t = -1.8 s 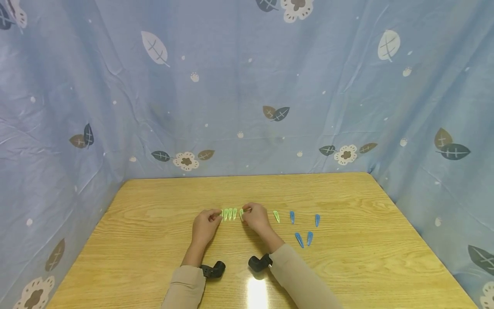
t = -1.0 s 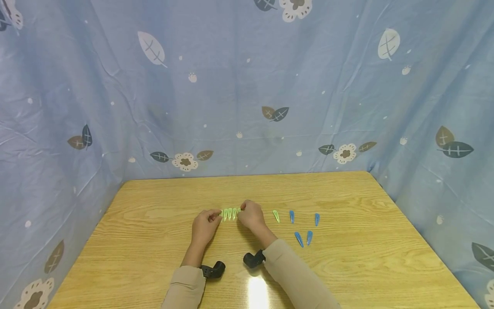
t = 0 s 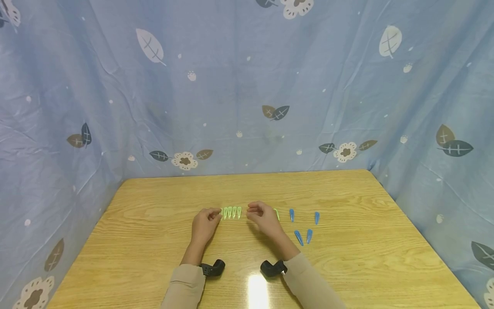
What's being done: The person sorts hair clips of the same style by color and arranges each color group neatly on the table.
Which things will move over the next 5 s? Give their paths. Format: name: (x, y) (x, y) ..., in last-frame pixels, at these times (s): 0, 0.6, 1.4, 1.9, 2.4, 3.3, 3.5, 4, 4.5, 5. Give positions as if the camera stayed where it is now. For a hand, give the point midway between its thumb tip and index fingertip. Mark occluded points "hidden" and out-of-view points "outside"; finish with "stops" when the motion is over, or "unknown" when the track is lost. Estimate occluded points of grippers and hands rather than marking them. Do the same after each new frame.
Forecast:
light green snap hair clip: (277, 214) (276, 213) (275, 213) (275, 213) (270, 214) (256, 216) (253, 216) (246, 213) stops
right hand: (249, 211) (274, 209) (278, 212) (278, 213) (272, 213) (259, 215) (255, 215) (248, 212) stops

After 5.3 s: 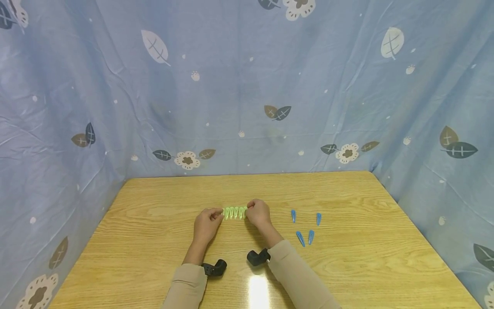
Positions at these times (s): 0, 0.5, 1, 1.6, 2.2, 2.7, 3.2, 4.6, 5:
blue snap hair clip: (300, 238) (300, 238) (300, 238) (300, 238) (300, 238) (300, 236) (300, 235) (291, 229) (269, 225)
left hand: (223, 215) (223, 213) (228, 211) (279, 224) (305, 235) (305, 236) (306, 236) (293, 230) (271, 226)
right hand: (249, 212) (250, 210) (274, 210) (316, 225) (318, 235) stops

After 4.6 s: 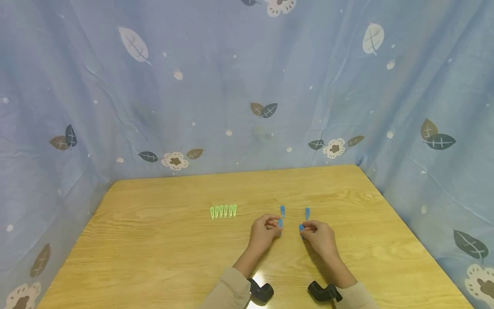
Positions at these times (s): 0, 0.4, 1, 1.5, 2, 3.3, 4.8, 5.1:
blue snap hair clip: (280, 225) (258, 222) (215, 222) (211, 226) stops
blue snap hair clip: (301, 229) (302, 229) (301, 229) (301, 230) (301, 230) (287, 229) (218, 226) (217, 225)
left hand: (283, 226) (260, 223) (216, 223) (213, 226) stops
right hand: (304, 231) (305, 231) (305, 231) (305, 231) (305, 231) (290, 229) (220, 226) (219, 226)

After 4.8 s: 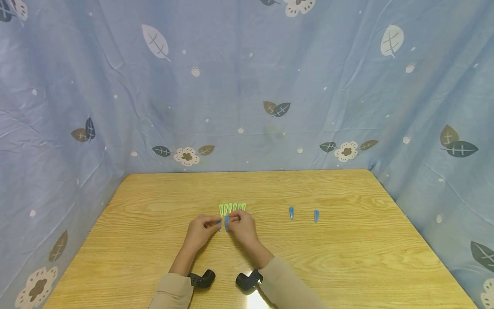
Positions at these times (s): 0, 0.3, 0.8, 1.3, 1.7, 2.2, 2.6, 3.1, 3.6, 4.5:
blue snap hair clip: (316, 215) (316, 215) (316, 215) (316, 215) (316, 215) (316, 215) (316, 215) (316, 215) (317, 213) (305, 211)
right hand: (228, 222) (228, 222) (228, 223) (228, 222) (239, 219) (272, 213) (303, 211) (322, 214) (320, 214) (307, 211)

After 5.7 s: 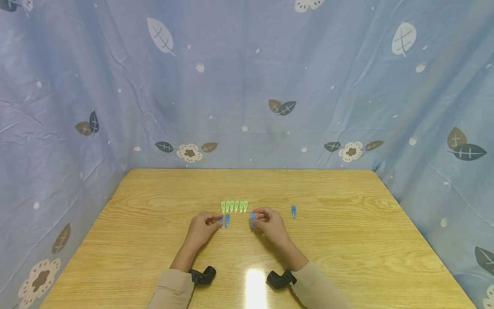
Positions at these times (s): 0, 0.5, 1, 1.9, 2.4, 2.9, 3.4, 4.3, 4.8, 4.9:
blue snap hair clip: (252, 219) (238, 220) (233, 219) stops
right hand: (255, 220) (239, 219) (235, 221) (234, 220) (246, 217) (282, 212) (299, 209) (297, 210) (293, 209) (291, 209)

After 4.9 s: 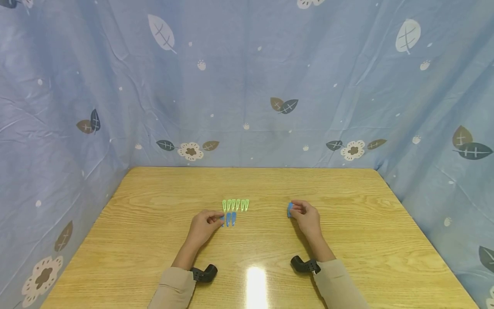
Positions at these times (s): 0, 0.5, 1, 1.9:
blue snap hair clip: (290, 209) (272, 213) (249, 217) (239, 218)
right hand: (292, 208) (274, 212) (250, 216) (242, 218)

